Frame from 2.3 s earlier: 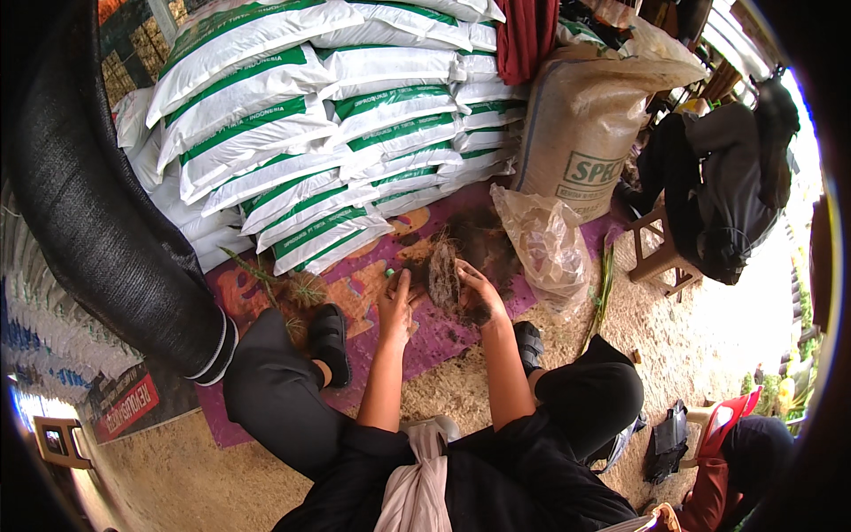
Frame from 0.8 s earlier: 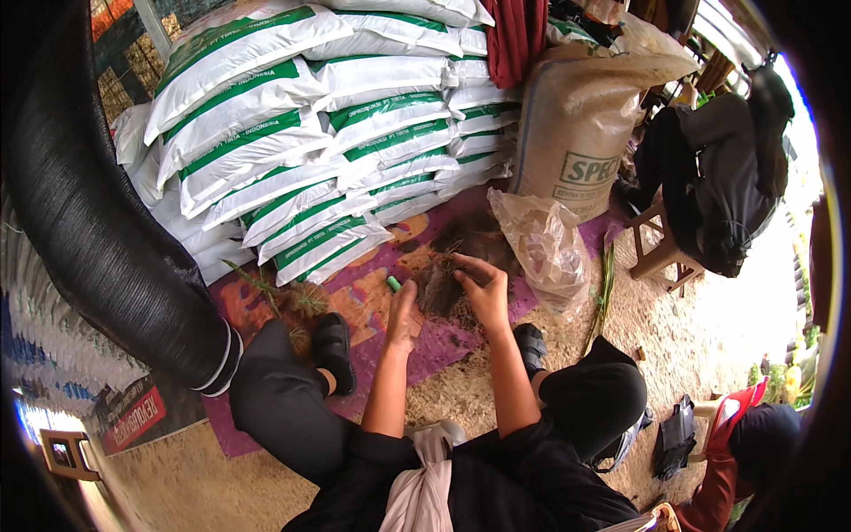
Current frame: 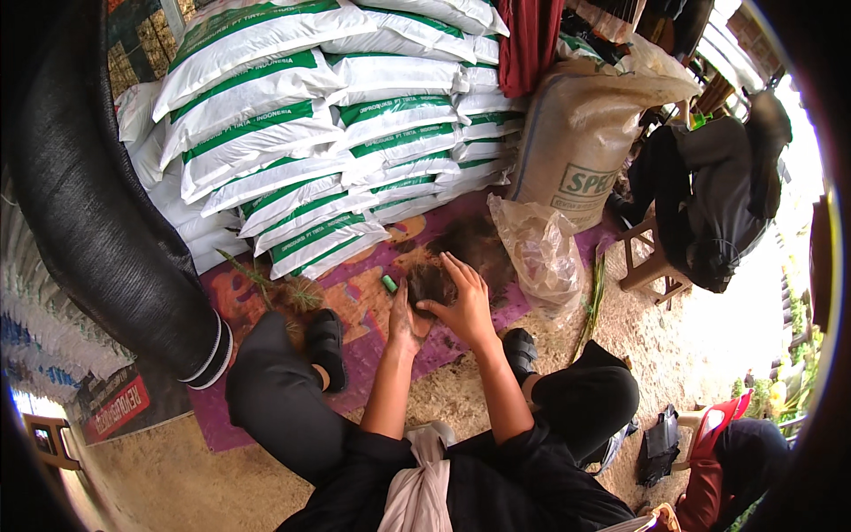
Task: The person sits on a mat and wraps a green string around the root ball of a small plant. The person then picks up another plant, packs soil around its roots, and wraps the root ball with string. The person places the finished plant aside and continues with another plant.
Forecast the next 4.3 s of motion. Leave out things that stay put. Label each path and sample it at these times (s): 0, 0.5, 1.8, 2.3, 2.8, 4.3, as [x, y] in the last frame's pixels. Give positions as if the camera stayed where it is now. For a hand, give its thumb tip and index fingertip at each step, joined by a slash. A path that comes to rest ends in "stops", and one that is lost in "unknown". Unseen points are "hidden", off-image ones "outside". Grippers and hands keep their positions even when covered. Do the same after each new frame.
left hand: [401, 277]/[426, 267] [400, 277]/[427, 269] [387, 274]/[411, 252] [404, 277]/[427, 267] [390, 277]/[420, 263] [413, 281]/[408, 255]
right hand: [425, 307]/[446, 254] [422, 306]/[426, 271] [437, 297]/[444, 278] [437, 297]/[441, 272] [434, 298]/[443, 275] [439, 292]/[448, 275]

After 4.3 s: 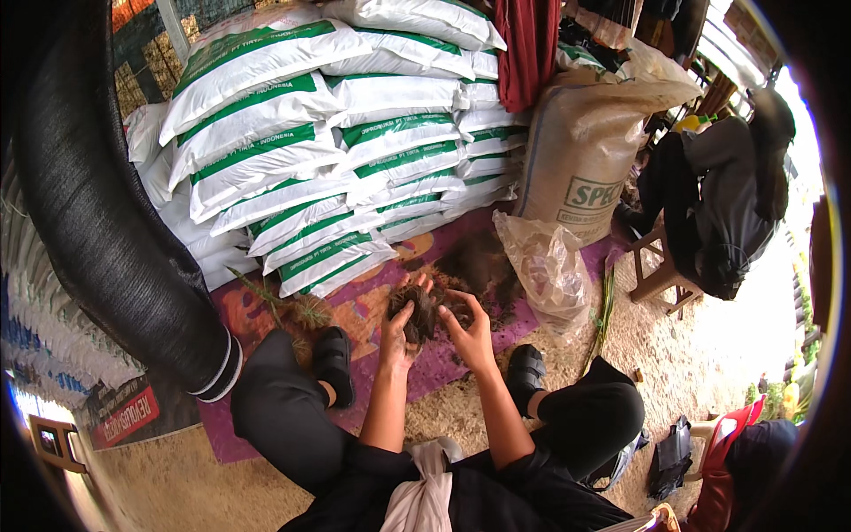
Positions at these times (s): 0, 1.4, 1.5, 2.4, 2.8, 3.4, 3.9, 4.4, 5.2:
dark soil ball: [418, 314] [431, 329] [429, 328] [419, 320] [411, 320] [413, 323] [420, 327] [430, 324] [551, 291]
left hand: [414, 301]/[410, 275] [410, 302]/[431, 289] [408, 301]/[432, 291] [387, 304]/[417, 283] [386, 307]/[409, 288] [391, 300]/[415, 285] [396, 304]/[423, 288] [406, 302]/[434, 290] [544, 264]/[565, 265]
right hand: [441, 311]/[450, 294] [446, 311]/[452, 295] [444, 311]/[450, 298] [433, 323]/[444, 305] [405, 348]/[409, 314] [408, 358]/[414, 318] unknown

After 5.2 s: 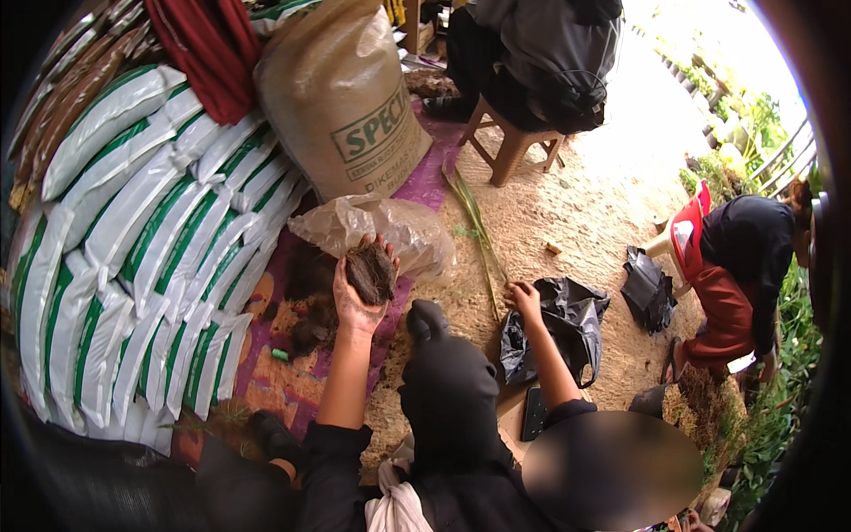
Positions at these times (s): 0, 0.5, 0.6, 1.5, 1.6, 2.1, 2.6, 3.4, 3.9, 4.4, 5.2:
dark soil ball: [370, 273] [376, 270] [374, 272] [308, 313] [290, 335] [262, 413] [290, 409] [296, 398] [303, 396] [300, 400] [289, 401]
long yellow-edged snake plant leaf: [477, 223] [480, 223] [478, 225] [395, 143] [327, 130] [181, 292] [214, 283] [196, 300] [200, 292] [195, 297] [186, 298]
left hand: [342, 254]/[367, 235] [351, 252]/[374, 238] [350, 254]/[373, 240] [274, 298]/[297, 275] [253, 319]/[274, 294] [225, 409]/[233, 387] [256, 403]/[268, 377] [291, 386]/[285, 362] [277, 383]/[283, 357] [267, 378]/[278, 356] [253, 377]/[258, 372]
right hand: [511, 284]/[508, 282] [495, 292]/[509, 275] [501, 293]/[514, 278] [499, 294]/[494, 276] [458, 295]/[447, 275] [222, 403]/[213, 390] [253, 377]/[248, 362] [296, 392]/[287, 361] [308, 401]/[292, 362] [308, 403]/[291, 378] [311, 424]/[280, 356]

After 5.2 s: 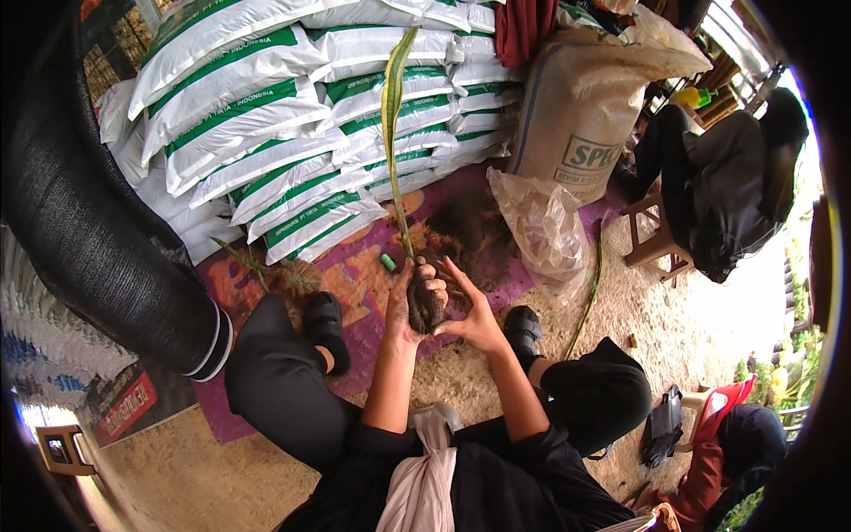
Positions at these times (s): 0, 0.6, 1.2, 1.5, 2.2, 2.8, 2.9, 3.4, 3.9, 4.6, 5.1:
dark soil ball: [425, 302] [432, 301] [420, 303] [421, 301] [429, 301] [419, 302] [415, 300] [393, 300] [398, 300] [397, 298] [389, 296]
long yellow-edged snake plant leaf: [391, 153] [392, 161] [390, 174] [389, 173] [389, 172] [376, 170] [378, 167] [384, 161] [387, 161] [393, 158] [386, 161]
left hand: [405, 260]/[418, 259] [408, 268]/[420, 270] [393, 269]/[415, 267] [397, 266]/[420, 269] [408, 270]/[421, 269] [394, 268]/[409, 269] [384, 266]/[406, 265] [370, 267]/[397, 269] [373, 269]/[401, 273] [374, 269]/[399, 268] [364, 266]/[393, 266]
right hand: [433, 334]/[446, 261] [423, 341]/[438, 274] [430, 337]/[432, 288] [433, 337]/[425, 293] [429, 327]/[451, 277] [428, 323]/[436, 296] [428, 326]/[434, 296] [504, 281]/[507, 273] [425, 287]/[419, 258] [452, 250]/[453, 249] [479, 228]/[482, 223]

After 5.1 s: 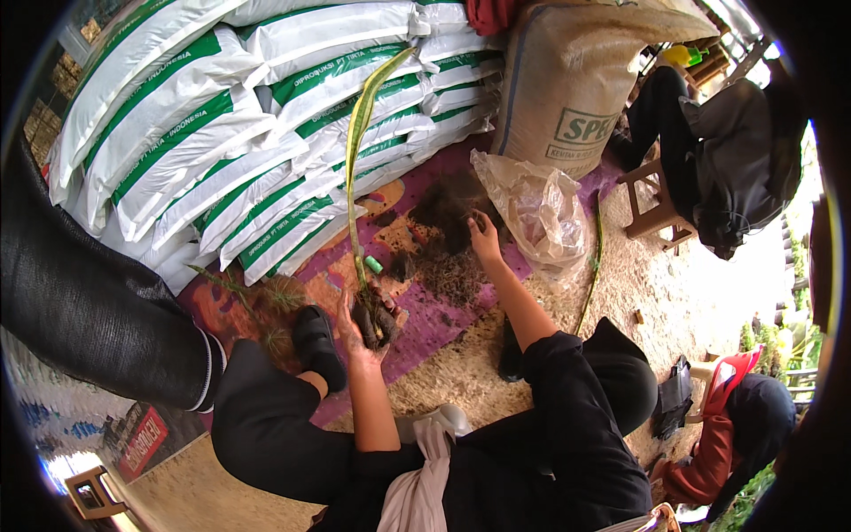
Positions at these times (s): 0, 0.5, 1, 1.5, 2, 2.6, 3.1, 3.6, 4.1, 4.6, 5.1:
dark soil ball: [374, 319] [373, 316] [376, 317] [382, 316] [383, 312] [406, 306] [403, 309] [406, 311] [413, 310] [417, 313] [419, 318]
long yellow-edged snake plant leaf: [350, 165] [347, 162] [353, 161] [357, 158] [356, 161] [367, 158] [369, 163] [371, 180] stops
handful of loose dark soil: [456, 210] [456, 210] [457, 216] [435, 222] [441, 211] [405, 284] [393, 284] [445, 242] [610, 212] [423, 310] hidden
left hand: [342, 289]/[374, 286] [341, 289]/[372, 282] [345, 287]/[375, 284] [350, 286]/[380, 282] [353, 285]/[384, 277] [369, 279]/[403, 259] [373, 281]/[403, 261] [363, 286]/[404, 275] [370, 285]/[412, 274] [378, 290]/[416, 276] [393, 295]/[420, 271]
right hand: [468, 217]/[470, 210] [460, 221]/[458, 217] [470, 215]/[464, 208] [451, 223]/[449, 216] [466, 207]/[455, 200] [425, 284]/[418, 266] [415, 290]/[405, 267] [505, 252]/[490, 209] [648, 255]/[632, 199] [430, 336]/[430, 311] [421, 332]/[426, 298]

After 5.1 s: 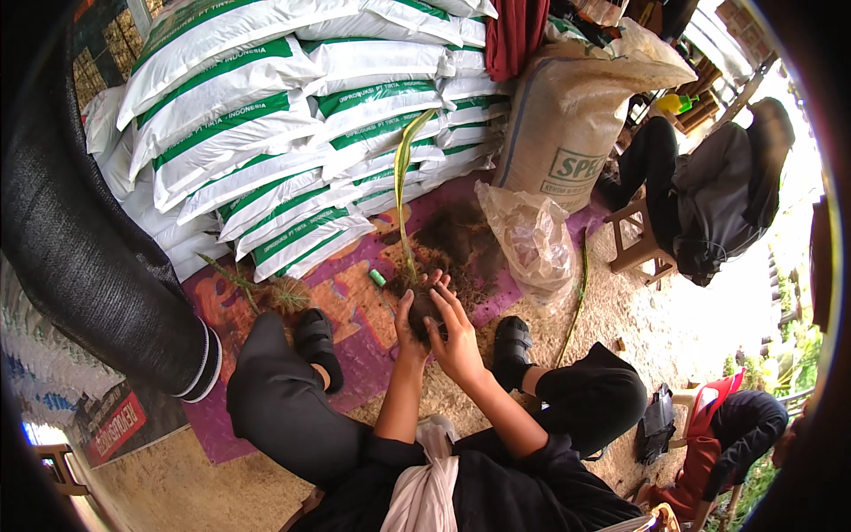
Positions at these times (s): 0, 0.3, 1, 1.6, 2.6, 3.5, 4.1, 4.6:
dark soil ball: [425, 313] [427, 312] [422, 307] [421, 321] [418, 320] [419, 321] [416, 332] [414, 328]
left hand: [403, 291]/[428, 274] [403, 292]/[421, 273] [393, 283]/[418, 282] [407, 292]/[428, 281] [392, 296]/[414, 282] [395, 299]/[411, 294] stops
right hand: [428, 323]/[435, 292] [433, 312]/[444, 283] [423, 329]/[443, 287] [431, 300]/[434, 271] [431, 308]/[428, 287] [411, 330]/[422, 289] [419, 327]/[420, 299] [421, 327]/[422, 298]

